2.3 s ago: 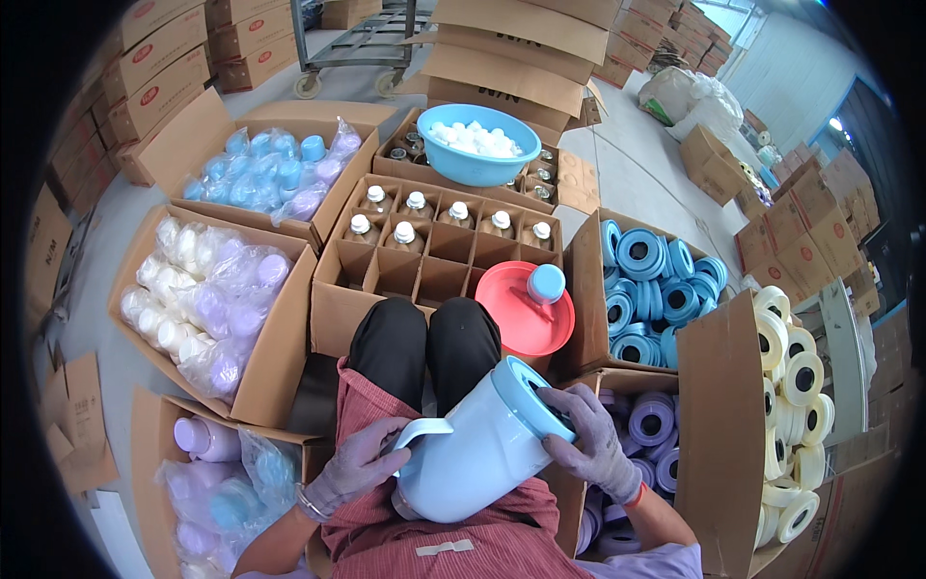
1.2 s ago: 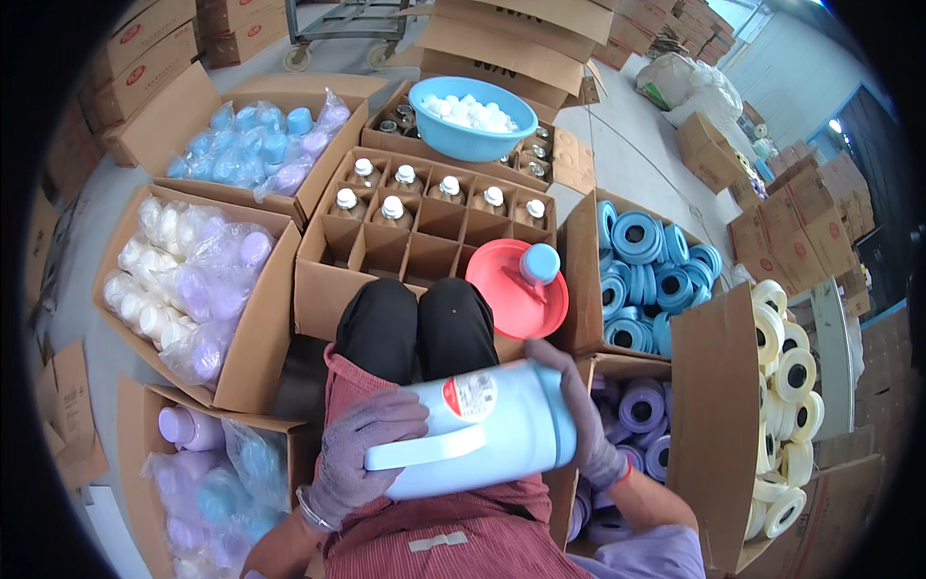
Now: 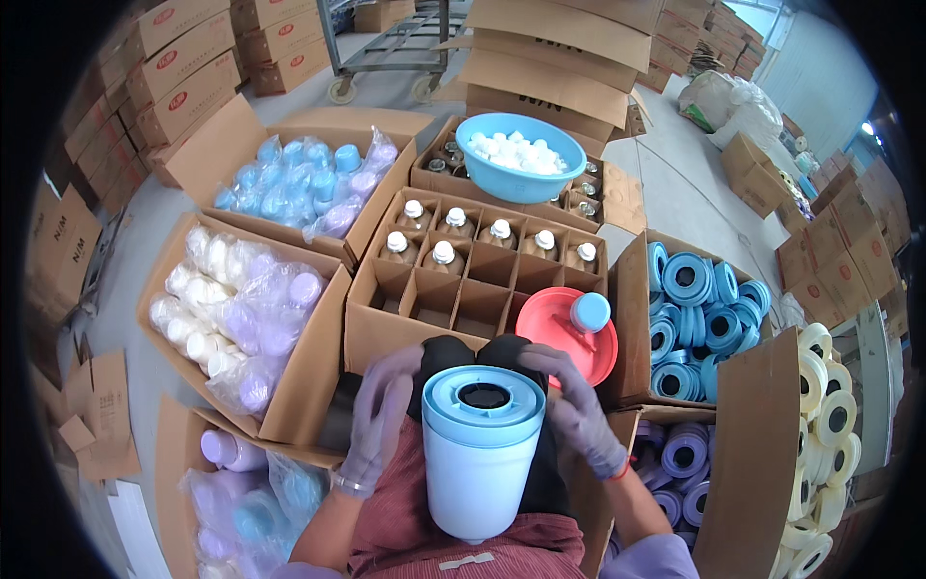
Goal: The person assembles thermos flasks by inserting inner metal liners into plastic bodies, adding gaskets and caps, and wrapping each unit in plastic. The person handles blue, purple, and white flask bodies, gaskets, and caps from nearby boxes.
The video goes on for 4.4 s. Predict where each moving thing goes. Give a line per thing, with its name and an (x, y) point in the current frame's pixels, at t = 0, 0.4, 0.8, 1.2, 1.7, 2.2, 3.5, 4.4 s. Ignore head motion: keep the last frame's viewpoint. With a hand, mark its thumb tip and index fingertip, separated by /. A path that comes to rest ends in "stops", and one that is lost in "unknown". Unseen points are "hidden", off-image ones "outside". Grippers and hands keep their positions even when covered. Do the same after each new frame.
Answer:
light blue thermos flask body: (479, 466) (481, 473) (479, 462) (479, 462) (469, 478) (468, 472) (469, 489) (533, 490)
blue screw-on base with black center: (483, 400) (489, 404) (490, 353) (428, 292) (438, 328) (492, 298) (480, 412) (618, 467)
left hand: (414, 382)/(423, 357) (410, 391)/(432, 373) (477, 387)/(470, 305) (415, 320)/(408, 293) (431, 349)/(425, 333) (509, 384)/(473, 273) (460, 400)/(467, 363) (480, 489)/(508, 469)
right hand: (537, 416)/(526, 368) (539, 425)/(534, 360) (541, 297)/(502, 305) (509, 299)/(502, 261) (471, 474)/(481, 424) (471, 330)/(489, 259) (515, 459)/(494, 423) (631, 410)/(592, 408)

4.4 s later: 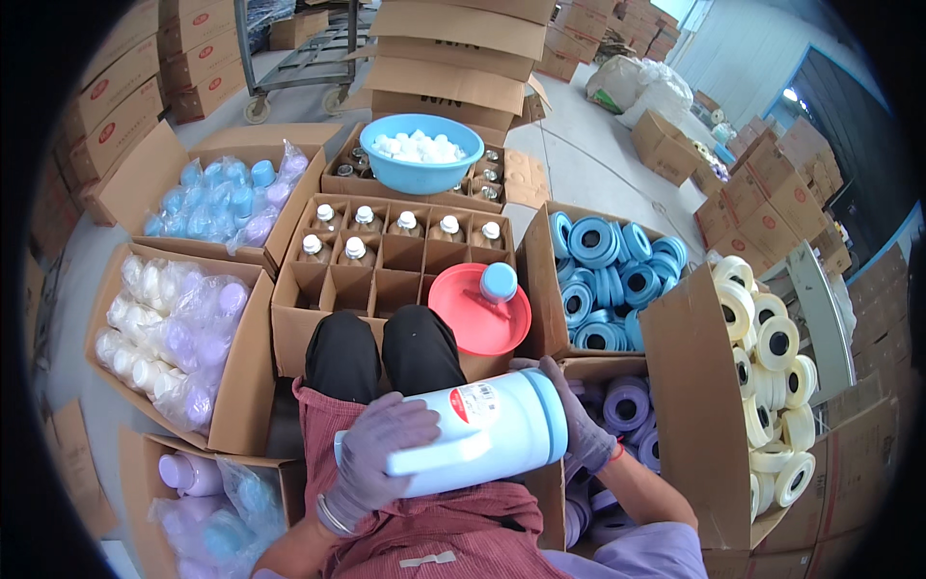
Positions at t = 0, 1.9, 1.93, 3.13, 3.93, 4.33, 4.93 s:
light blue thermos flask body: (456, 437) (388, 410) (388, 410) (380, 432) (397, 432) (396, 418) (391, 431)
blue screw-on base with black center: (547, 414) (374, 310) (368, 305) (356, 310) (355, 303) (410, 358) (400, 371)
left hand: (409, 450)/(430, 424) (375, 392)/(347, 285) (368, 386)/(338, 281) (359, 333)/(328, 311) (371, 334)/(336, 298) (386, 399)/(410, 355) (384, 390)/(394, 358)
right hand: (544, 355)/(509, 363) (414, 320)/(393, 241) (405, 300)/(389, 234) (377, 431)/(412, 403) (408, 385)/(420, 376) (457, 333)/(427, 325) (425, 353)/(394, 347)

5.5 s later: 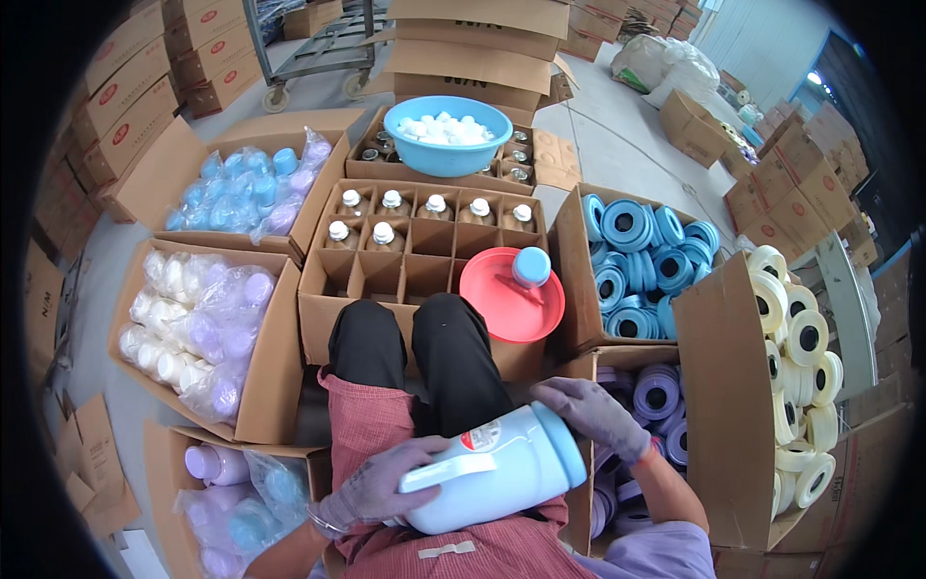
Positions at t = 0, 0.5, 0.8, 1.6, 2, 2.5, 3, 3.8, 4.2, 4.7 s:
light blue thermos flask body: (482, 469) (480, 446) (485, 422) (466, 447) (477, 438) (465, 442) (440, 430) (444, 458) (438, 485) (439, 496)
blue screw-on base with black center: (560, 443) (569, 411) (573, 406) (559, 409) (561, 398) (500, 366) (460, 385) (485, 421) (494, 468) (496, 484)
red-handled pronged wrench: (527, 291) (527, 291) (527, 291) (527, 291) (527, 291) (527, 291) (524, 295) (537, 371) (530, 465) (523, 456)
left hand: (435, 483)/(441, 449) (430, 423)/(441, 407) (438, 429)/(459, 405) (413, 400)/(430, 390) (419, 425)/(432, 404) (410, 442)/(388, 396) (390, 417)/(401, 418) (408, 424)/(423, 420) (427, 426)/(439, 433) (453, 422)/(451, 440)
right hand: (537, 409)/(531, 379) (564, 393)/(551, 352) (567, 352)/(537, 354) (560, 400)/(539, 337) (558, 373)/(530, 338) (474, 386)/(446, 342) (509, 315)/(521, 291) (534, 383)/(523, 368) (542, 474)/(519, 450) (529, 492)/(520, 490)

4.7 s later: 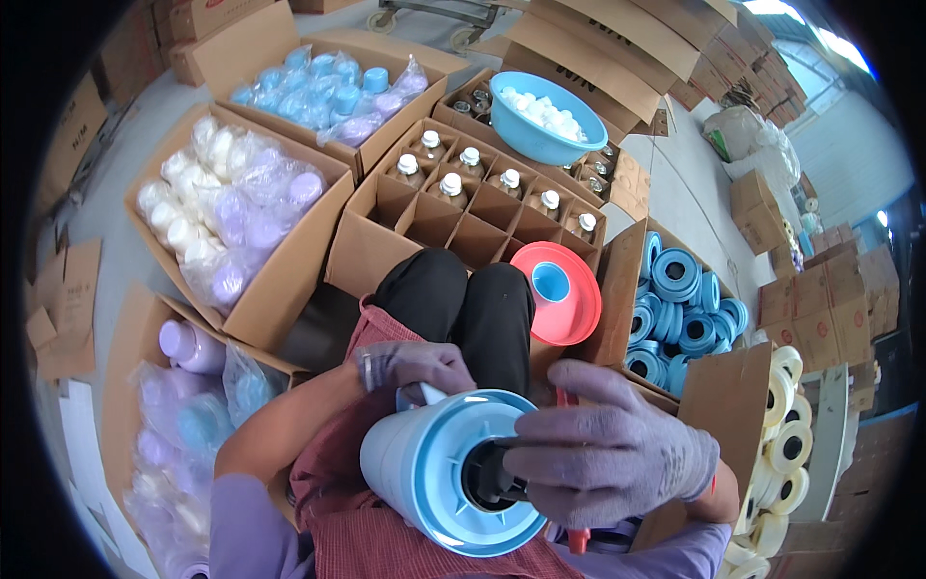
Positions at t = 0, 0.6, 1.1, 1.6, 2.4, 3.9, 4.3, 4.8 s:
light blue thermos flask body: (427, 466) (429, 451) (337, 377) (413, 218) (446, 399) (440, 379) stops
blue screw-on base with black center: (486, 472) (504, 430) (344, 287) (327, 180) hidden hidden hidden hidden
small blue cup cap: (550, 282) (550, 282) (550, 282) (563, 253) (538, 306) (465, 286) stops
red-handled pronged wrench: (564, 456) (553, 422) (552, 297) (548, 256) stops
clear plastic bag: hidden hidden hidden hidden hidden (572, 252) (494, 167) (458, 268)
left hand: (467, 395)/(456, 412) (409, 411)/(417, 398) (275, 393)/(281, 399) (368, 270)/(351, 290) (399, 336)/(424, 319) (481, 184)/(486, 163) (474, 156)/(481, 154) (389, 318)/(403, 294)
right hand: (549, 494)/(548, 490) (516, 433)/(537, 413) (538, 307)/(552, 297) (536, 276)/(556, 275) (501, 239)/(487, 278) (567, 221)/(562, 209) (494, 244)/(507, 224) (532, 317)/(533, 309)

